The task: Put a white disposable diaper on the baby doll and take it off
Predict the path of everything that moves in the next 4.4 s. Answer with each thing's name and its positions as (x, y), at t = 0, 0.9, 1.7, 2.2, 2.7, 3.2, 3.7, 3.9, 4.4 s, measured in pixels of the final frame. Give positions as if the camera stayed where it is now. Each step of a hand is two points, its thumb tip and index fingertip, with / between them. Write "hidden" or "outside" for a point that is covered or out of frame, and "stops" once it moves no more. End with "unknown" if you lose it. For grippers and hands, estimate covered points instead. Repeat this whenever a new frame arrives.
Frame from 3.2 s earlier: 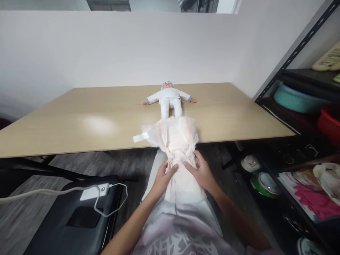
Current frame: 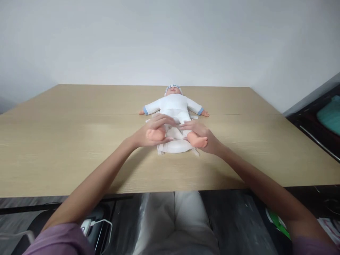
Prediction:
white disposable diaper: (176, 143) (175, 139) (174, 117) (174, 128) (177, 134) (177, 133) (175, 132) (175, 129) (168, 132)
baby doll in white outfit: (175, 112) (173, 111) (173, 111) (175, 120) (176, 122) (176, 121) (175, 121) (176, 119) (172, 121)
left hand: (173, 141)/(177, 128) (164, 147)/(168, 135) (170, 101)/(169, 106) (165, 107)/(164, 108) (190, 124)/(188, 117) (191, 126)/(188, 117) (187, 126)/(186, 114) (179, 120)/(182, 112) (153, 130)/(148, 130)

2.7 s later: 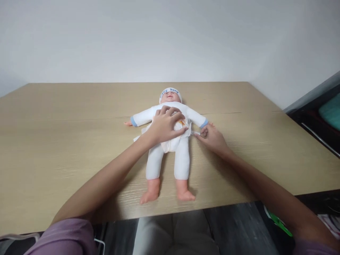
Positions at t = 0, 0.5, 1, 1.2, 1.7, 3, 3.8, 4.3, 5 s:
white disposable diaper: (172, 140) (172, 139) (169, 139) (169, 137) (164, 138) (165, 136) (172, 132) stops
left hand: (187, 129)/(184, 121) (188, 131)/(184, 120) (183, 131)/(181, 117) (174, 126)/(176, 115) (144, 136)/(138, 136) (154, 134)/(152, 133) (167, 150)/(164, 152) (167, 147)/(159, 146) (164, 141)/(165, 142)
right hand: (196, 134)/(202, 133) (198, 130)/(204, 135) (179, 122)/(180, 122) (180, 136)/(176, 121) (157, 126)/(156, 124) (167, 136)/(164, 134) (175, 155)/(175, 151) (174, 154)/(178, 148) (177, 145)/(181, 149)

